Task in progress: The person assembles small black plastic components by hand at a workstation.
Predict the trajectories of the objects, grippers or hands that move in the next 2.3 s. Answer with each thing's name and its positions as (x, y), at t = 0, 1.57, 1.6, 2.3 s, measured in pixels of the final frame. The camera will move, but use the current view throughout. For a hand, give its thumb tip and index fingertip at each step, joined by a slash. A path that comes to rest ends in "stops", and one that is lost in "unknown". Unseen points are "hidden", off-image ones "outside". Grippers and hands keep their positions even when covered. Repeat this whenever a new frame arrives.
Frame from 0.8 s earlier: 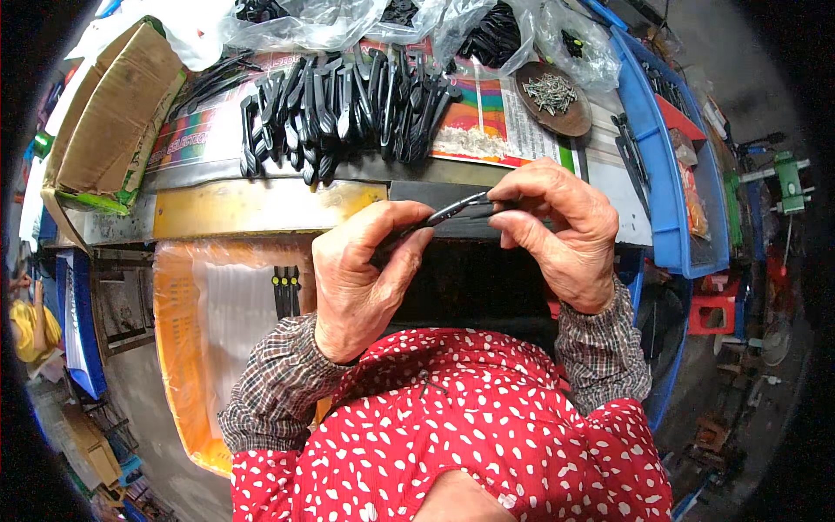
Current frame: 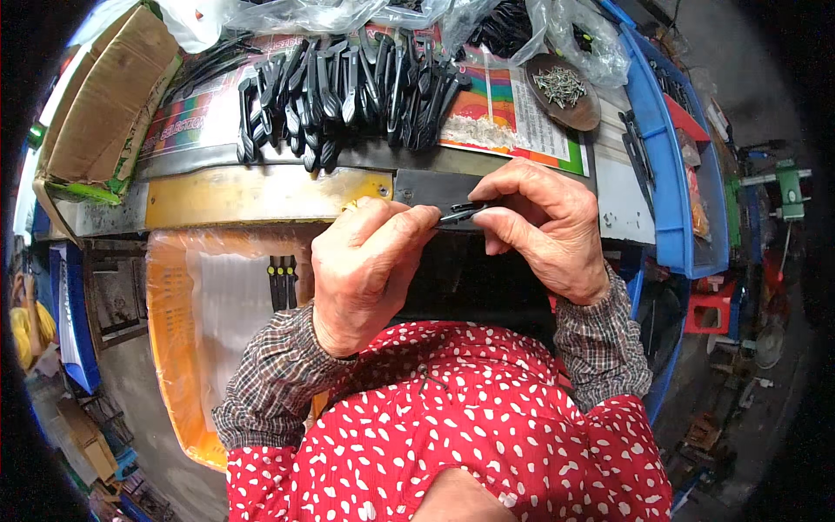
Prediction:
black plastic component: (450, 214) (432, 222) (419, 213) hidden
left hand: (416, 232)/(432, 214) (396, 231)/(402, 214) (382, 224)/(389, 207) (234, 119)/(252, 99)
right hand: (479, 217)/(476, 200) (467, 226)/(465, 203) (470, 224)/(468, 200) (459, 196)/(455, 191)

